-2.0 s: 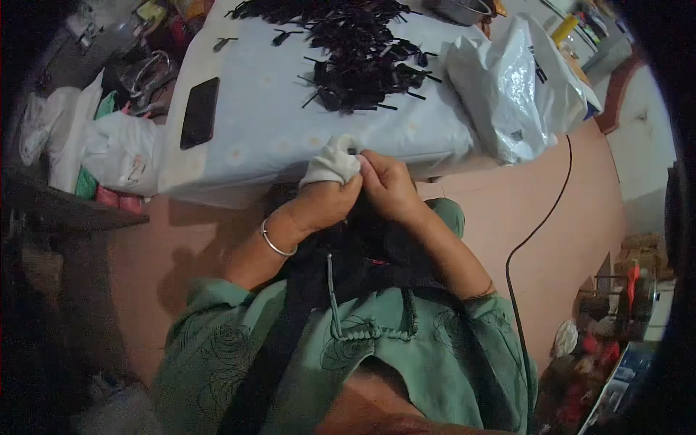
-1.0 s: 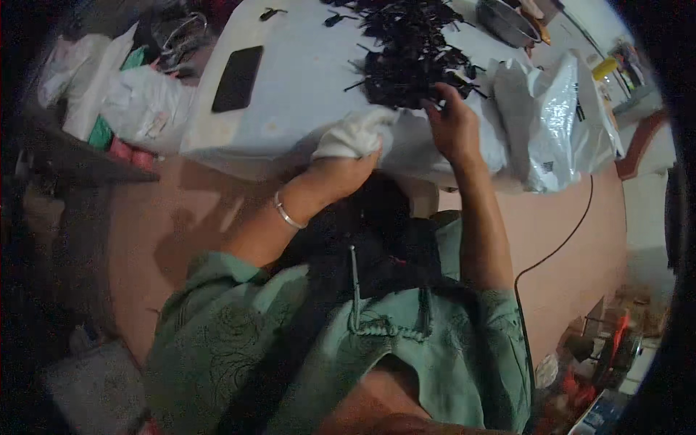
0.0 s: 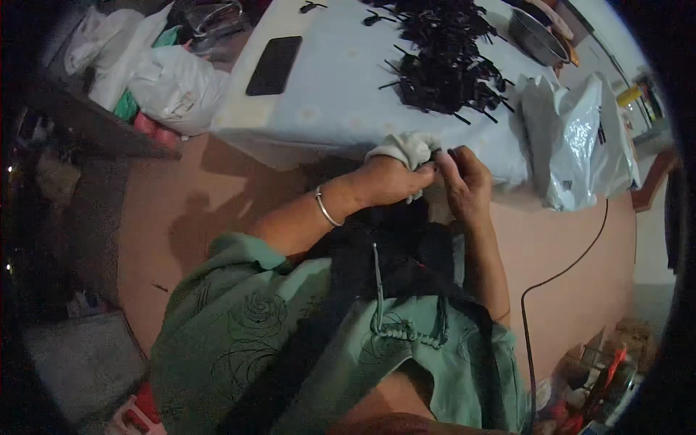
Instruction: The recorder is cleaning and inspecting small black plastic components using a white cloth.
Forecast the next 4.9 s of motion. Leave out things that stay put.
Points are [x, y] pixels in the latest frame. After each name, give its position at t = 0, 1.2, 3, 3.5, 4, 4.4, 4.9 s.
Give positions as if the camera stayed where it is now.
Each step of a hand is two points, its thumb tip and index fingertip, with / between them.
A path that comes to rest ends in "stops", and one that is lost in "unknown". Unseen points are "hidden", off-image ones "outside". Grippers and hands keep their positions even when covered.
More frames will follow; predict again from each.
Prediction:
white cloth: [405, 150] [562, 164] [521, 139] [518, 134] [528, 129] [531, 133] [536, 142]
black plastic component: [435, 157] hidden [527, 140] [527, 135] [535, 130] [539, 135] [543, 145]
left hand: [436, 167]/[442, 154] [561, 205]/[555, 189] [529, 145]/[523, 141] [532, 142]/[528, 136] [536, 134]/[537, 129] [535, 139]/[538, 132] [543, 150]/[544, 141]
right hand: [443, 154]/[447, 166] [486, 98]/[498, 75] unknown

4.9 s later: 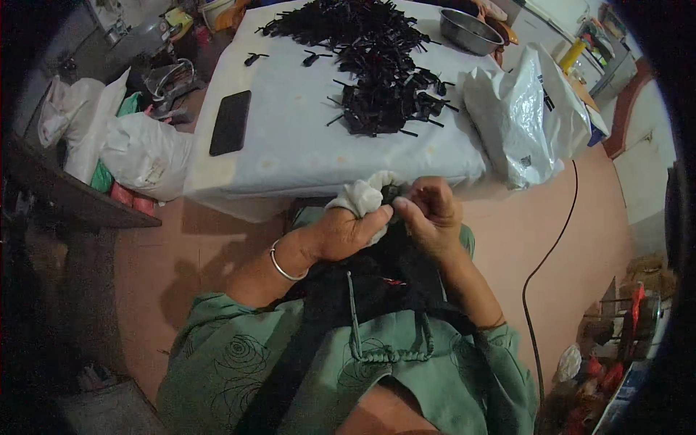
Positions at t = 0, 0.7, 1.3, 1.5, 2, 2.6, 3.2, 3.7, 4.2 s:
white cloth: [362, 197] [355, 192] [348, 192] [355, 194] [353, 177] [359, 164] [360, 158] [355, 180] [359, 187]
black plastic component: [390, 195] [378, 188] [372, 188] [376, 182] hidden hidden hidden hidden hidden
black plastic component: hidden hidden hidden hidden [397, 131] [418, 135] [388, 159] [387, 176] [386, 178]
left hand: [387, 211]/[395, 182] [379, 202]/[386, 185] [372, 195]/[380, 180] [375, 205]/[380, 189] [384, 184]/[384, 165] [390, 159]/[392, 155] [384, 153]/[389, 150] [386, 187]/[386, 175] [386, 187]/[389, 176]
right hand: [396, 203]/[403, 195] [388, 200]/[393, 208] [377, 196]/[386, 208] [373, 194]/[377, 199] [415, 144]/[419, 141] [426, 158]/[433, 158] [400, 183]/[406, 180] [399, 178]/[398, 187] [387, 180]/[382, 193]

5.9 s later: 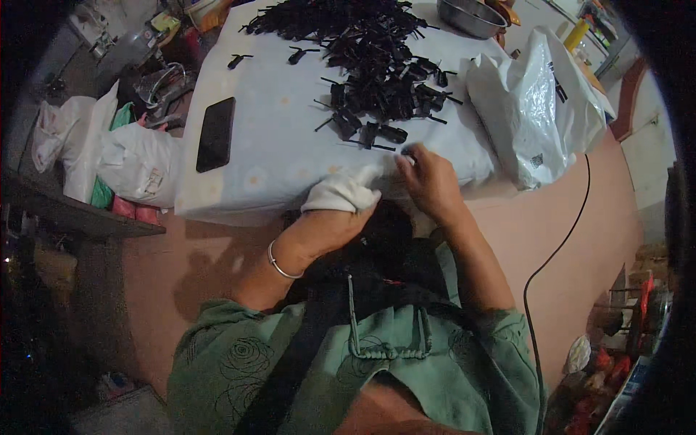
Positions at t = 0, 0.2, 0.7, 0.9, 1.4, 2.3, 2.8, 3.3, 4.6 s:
white cloth: [341, 192] [325, 173] [337, 161] [345, 176] [348, 188] [335, 167] [349, 180] [347, 191] [344, 182]
black plastic component: [369, 135] [366, 142] [369, 156] [376, 174] [379, 176] [357, 160] [373, 177] [380, 180] hidden
black plastic component: [393, 135] [393, 135] [393, 135] [393, 135] [393, 135] [393, 135] [393, 135] [393, 135] [381, 177]
left hand: [378, 191]/[379, 183] [356, 168]/[357, 156] [368, 166]/[368, 153] [376, 188]/[378, 172] [378, 185]/[378, 171] [361, 167]/[361, 148] [373, 191]/[379, 176] [381, 194]/[384, 184] [378, 188]/[381, 164]
right hand: [397, 171]/[403, 173] [391, 169]/[393, 161] [380, 173]/[388, 165] [381, 166]/[393, 169] [383, 176]/[386, 187] [387, 192]/[384, 190] [387, 184]/[389, 194] [396, 171]/[398, 177] [384, 178]/[389, 187]

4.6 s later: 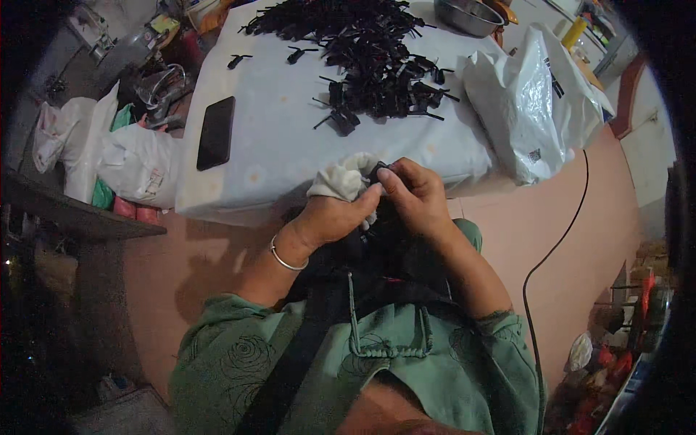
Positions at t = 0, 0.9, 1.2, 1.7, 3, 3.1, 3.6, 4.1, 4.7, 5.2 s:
white cloth: [341, 179] [340, 187] [334, 174] [344, 181] [313, 179] [311, 180] [332, 172] [329, 169] [328, 179] [333, 183]
black plastic component: [377, 173] [372, 175] [356, 167] [368, 179] hidden hidden hidden hidden hidden hidden
black plastic component: [344, 121] [344, 121] [344, 121] [344, 121] [341, 123] [342, 119] [371, 130] [353, 180] [355, 174] [360, 174]
left hand: [376, 185]/[378, 160] [371, 186]/[370, 183] [361, 174]/[361, 158] [367, 187]/[374, 161] [345, 178]/[344, 167] [342, 179]/[343, 168] [334, 155]/[350, 158] [355, 168]/[363, 162] [362, 184]/[362, 171] [364, 186]/[364, 169]
right hand: [381, 175]/[386, 184] [381, 179]/[372, 191] [383, 195]/[383, 191] [376, 195]/[385, 198] [342, 139]/[357, 130] [343, 137]/[357, 130] [379, 137]/[377, 141] [369, 193]/[364, 169] [370, 181]/[373, 190] [368, 179]/[367, 192]

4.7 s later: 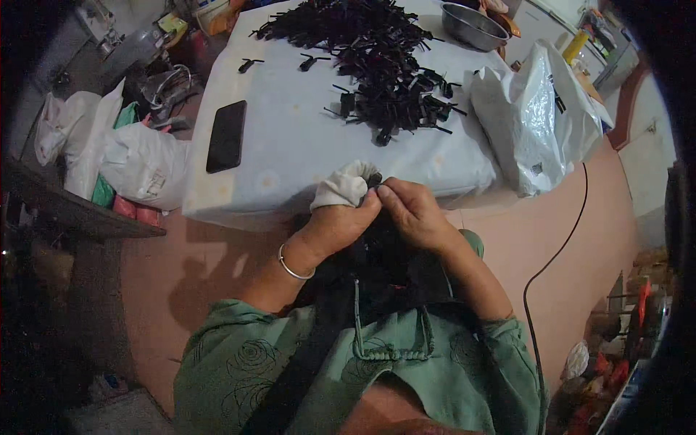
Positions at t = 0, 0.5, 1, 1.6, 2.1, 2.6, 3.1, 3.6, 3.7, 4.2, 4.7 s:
white cloth: [341, 186] [346, 190] [341, 182] [353, 188] [354, 195] [348, 197] [337, 182] [348, 188] [345, 188] [350, 195] [345, 184]
black plastic component: [383, 137] [383, 137] [383, 137] [383, 137] [383, 137] [383, 137] [365, 162] [378, 180] [377, 182] [377, 178] [367, 172]
left hand: [375, 192]/[375, 180] [377, 194]/[377, 177] [374, 187]/[371, 167] [378, 197]/[388, 179] [379, 200]/[381, 189] [381, 199]/[383, 185] [368, 180]/[364, 159] [382, 194]/[383, 176] [381, 194]/[382, 177] [377, 192]/[376, 174] [367, 182]/[370, 167]
right hand: [382, 189]/[384, 198] [380, 187]/[378, 200] [387, 184]/[381, 193] [384, 193]/[387, 200] [378, 192]/[376, 205] [393, 163]/[393, 166] [370, 169]/[364, 163] [378, 174]/[396, 178] [381, 177]/[394, 185] [375, 178]/[373, 194] [392, 199]/[390, 194]

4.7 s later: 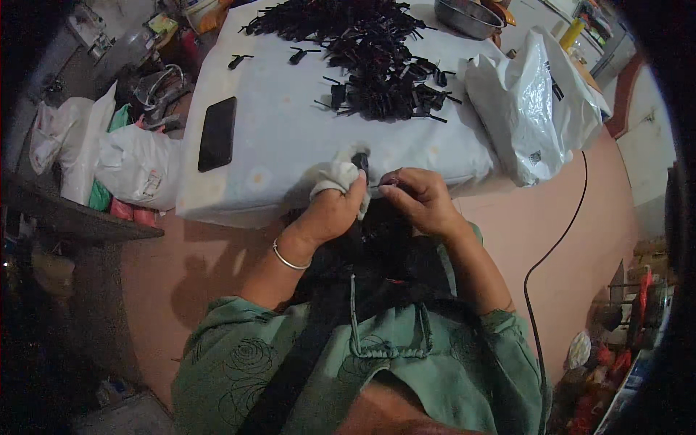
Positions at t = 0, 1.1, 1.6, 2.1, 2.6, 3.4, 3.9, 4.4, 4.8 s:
white cloth: [338, 177] [340, 180] [337, 176] [335, 175] [355, 160] [351, 174] [353, 186] [347, 174] [350, 179]
black plastic component: hidden hidden [386, 114] [388, 121] [415, 140] [388, 170] [387, 174] [374, 163] [377, 173]
left hand: [360, 174]/[363, 159] [376, 187]/[375, 177] [370, 176]/[368, 160] [364, 174]/[364, 160] [385, 161]/[386, 154] [387, 181]/[389, 162] [385, 183]/[385, 168] [382, 176]/[381, 161] [375, 184]/[379, 155]
right hand: [386, 191]/[385, 185] [407, 128]/[419, 134] [394, 135]/[400, 123] [403, 139]/[411, 137] [416, 169]/[422, 167] [406, 169]/[409, 172] [388, 184]/[385, 197] [401, 181]/[397, 183] [389, 198]/[393, 192]

